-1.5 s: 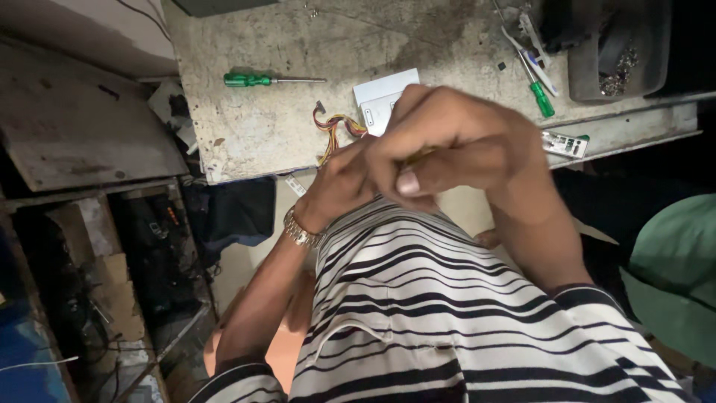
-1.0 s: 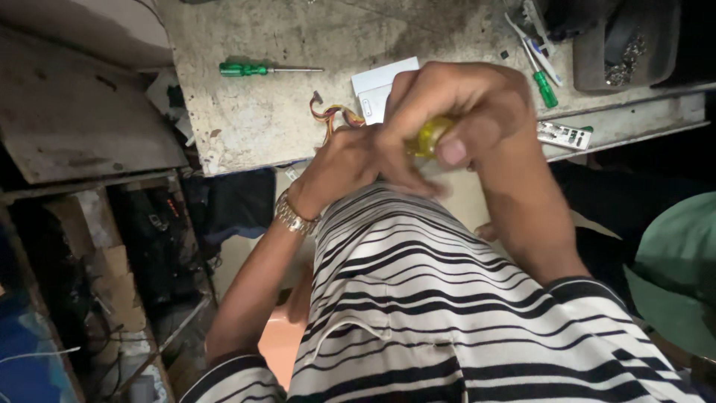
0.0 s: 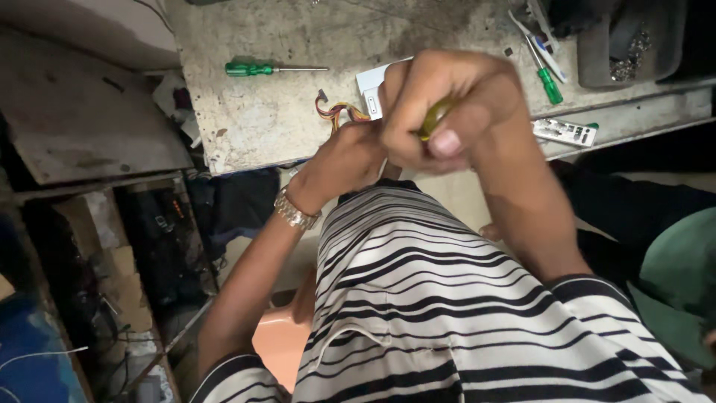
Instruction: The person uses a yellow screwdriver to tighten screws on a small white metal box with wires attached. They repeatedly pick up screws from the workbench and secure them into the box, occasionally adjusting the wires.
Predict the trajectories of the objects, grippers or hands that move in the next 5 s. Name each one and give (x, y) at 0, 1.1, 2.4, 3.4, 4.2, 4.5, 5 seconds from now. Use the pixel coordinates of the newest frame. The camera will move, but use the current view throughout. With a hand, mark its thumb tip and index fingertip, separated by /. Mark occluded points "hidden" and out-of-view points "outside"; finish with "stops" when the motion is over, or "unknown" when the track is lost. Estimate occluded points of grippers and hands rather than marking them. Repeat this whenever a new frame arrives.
long yellow screwdriver: (432, 119) hidden (416, 115) (387, 132) (399, 118) (395, 124) (395, 126)
left hand: (382, 163)/(390, 153) (380, 176)/(401, 159) (376, 168)/(396, 155) (379, 172)/(393, 147) (369, 169)/(377, 152) (372, 165)/(384, 144) (363, 164)/(367, 148)
right hand: (412, 153)/(418, 170) (402, 157)/(392, 159) (402, 136)/(400, 146) (360, 128)/(365, 139) (370, 157)/(385, 166) (372, 115)/(377, 130) (351, 145)/(352, 151)

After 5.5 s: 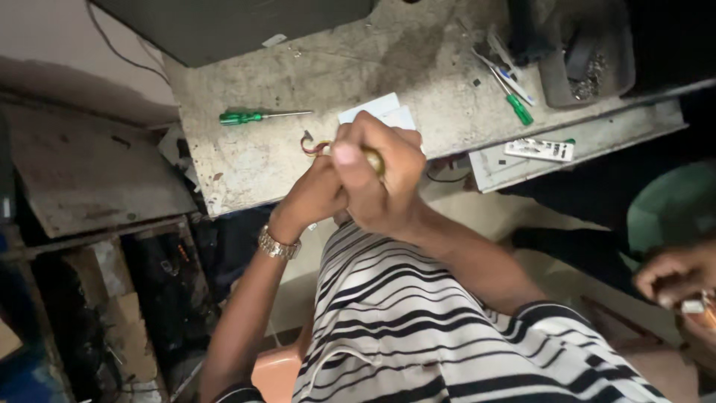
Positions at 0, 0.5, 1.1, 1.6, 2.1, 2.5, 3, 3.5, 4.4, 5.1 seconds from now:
long yellow screwdriver: (371, 161) hidden hidden (432, 207) (421, 240) (452, 239) (458, 186) (437, 183) (536, 175) (536, 178)
small metal screw: hidden hidden hidden hidden hidden hidden (314, 172) (330, 193) (331, 194) (343, 195)
left hand: (352, 185)/(359, 175) (361, 195)/(365, 168) (374, 200)/(381, 180) (298, 92)/(295, 82) (301, 83)/(298, 72) (299, 82)/(297, 83) (308, 167)/(306, 164) (324, 192)/(324, 188) (330, 196)/(333, 193) (337, 197)/(338, 195)
right hand: (333, 151)/(350, 165) (329, 170)/(338, 191) (366, 207)/(368, 212) (442, 247)/(430, 233) (447, 299)/(435, 271) (462, 274)/(476, 254) (464, 216)/(485, 221) (441, 195)/(459, 185) (589, 173)/(637, 154) (592, 180)/(640, 156)

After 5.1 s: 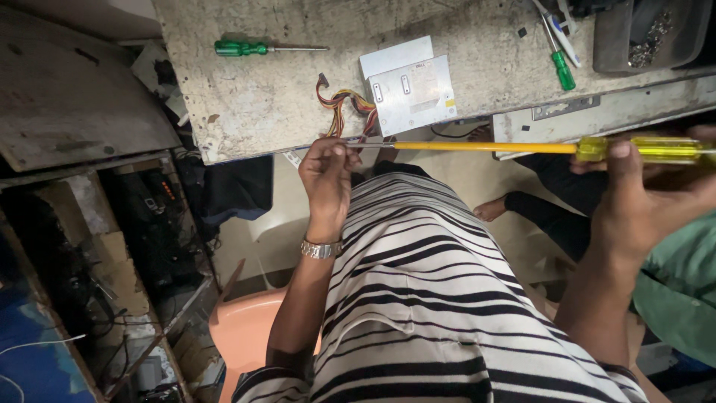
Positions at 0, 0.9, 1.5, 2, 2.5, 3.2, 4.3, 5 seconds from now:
long yellow screwdriver: (559, 148) (587, 128) (601, 162) (584, 147) (581, 143) (577, 146) (564, 73) (592, 98)
small metal screw: (347, 146) (379, 123) (395, 123) (385, 124) (383, 124) (382, 121) (378, 94) (387, 92)
left hand: (340, 147)/(342, 145) (353, 161)/(350, 136) (394, 177)/(367, 110) (396, 183)/(370, 116) (397, 185)/(370, 120) (398, 176)/(371, 115) (376, 112)/(375, 95) (390, 109)/(382, 80)
right hand: (621, 157)/(679, 136) (705, 151)/(679, 157) (713, 197)/(692, 186) (680, 152)/(668, 142) (663, 140)/(652, 135) (652, 149)/(658, 145) (616, 68)/(655, 46) (676, 91)/(664, 87)

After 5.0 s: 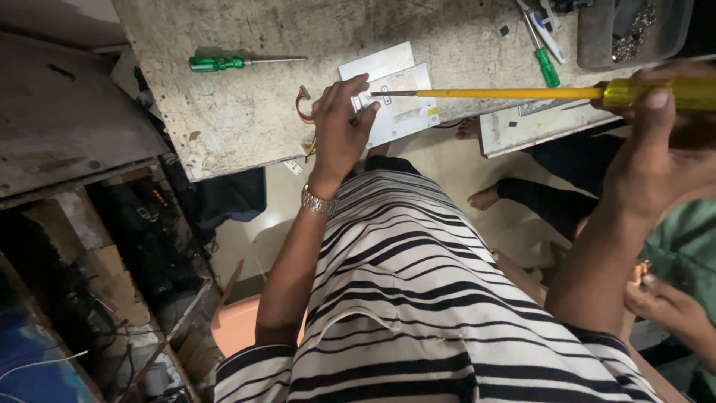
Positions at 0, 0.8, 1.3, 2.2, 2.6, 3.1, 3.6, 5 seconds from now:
long yellow screwdriver: (576, 94) (581, 108) (563, 105) (570, 84) (548, 97) (539, 97) (558, 95) (572, 123)
small metal screw: (370, 94) (349, 93) (346, 98) (364, 88) (361, 104) (361, 105) (360, 96) (344, 98)
left hand: (376, 107)/(366, 80) (343, 99)/(340, 89) (339, 101)/(337, 95) (376, 133)/(342, 80) (382, 138)/(354, 75) (383, 138)/(353, 74) (372, 114)/(355, 79) (338, 96)/(345, 99)
right hand: (659, 87)/(648, 81) (635, 112)/(712, 102) (623, 108)/(686, 96) (615, 90)/outside (579, 94)/(693, 69) (564, 97)/(666, 76) (602, 100)/(708, 85) (642, 135)/(660, 135)

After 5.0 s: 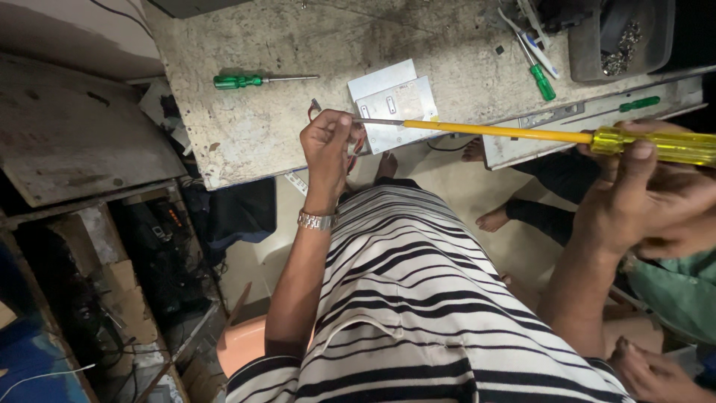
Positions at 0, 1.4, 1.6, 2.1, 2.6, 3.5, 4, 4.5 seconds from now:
long yellow screwdriver: (571, 137) (539, 114) (538, 114) (533, 115) (475, 95) (400, 34) (409, 9) (407, 21)
small metal screw: (352, 120) (368, 119) (368, 120) (369, 122) (368, 117) hidden hidden hidden
left hand: (347, 118)/(353, 121) (387, 159)/(359, 101) (388, 159)/(359, 101) (388, 161)/(358, 102) (384, 151)/(362, 97) (397, 77)/(379, 36) (397, 47)/(396, 15) (415, 64)/(391, 20)
right hand: (639, 145)/(657, 145) (573, 116)/(663, 92) (571, 116)/(663, 91) (568, 114)/(650, 94) (460, 109)/(524, 54) (377, 52)/outside (397, 46)/outside (395, 40)/outside

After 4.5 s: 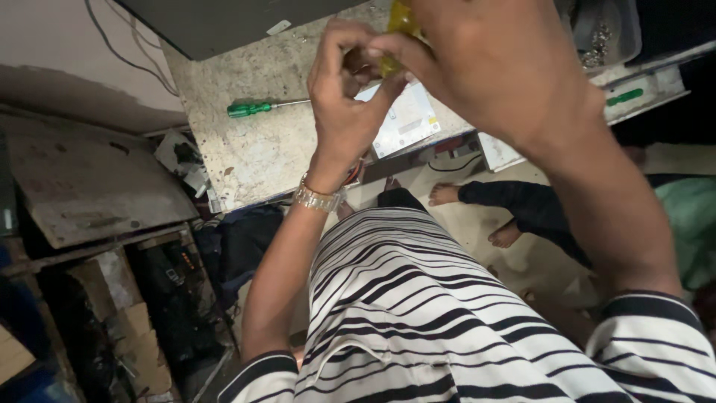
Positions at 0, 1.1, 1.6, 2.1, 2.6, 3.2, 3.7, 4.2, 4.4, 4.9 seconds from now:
long yellow screwdriver: (396, 36) (403, 86) (394, 104) (386, 98) (385, 90) (384, 89) (378, 93) (375, 82) (369, 87) (369, 91)
left hand: (407, 77)/(381, 40) (406, 104)/(383, 82) (390, 117)/(382, 95) (387, 118)/(366, 100) (382, 109)/(372, 91) (382, 108)/(372, 82) (389, 110)/(362, 78) (370, 104)/(366, 83) (376, 112)/(351, 90) (361, 109)/(358, 86)
right hand: (387, 48)/outside (396, 99)/(409, 64) (408, 117)/(396, 87) (388, 114)/(394, 69) (401, 109)/(394, 83) (397, 107)/(389, 79) (382, 110)/(385, 66) (381, 98)/(387, 70) (372, 105)/(379, 68) (377, 108)/(368, 82)

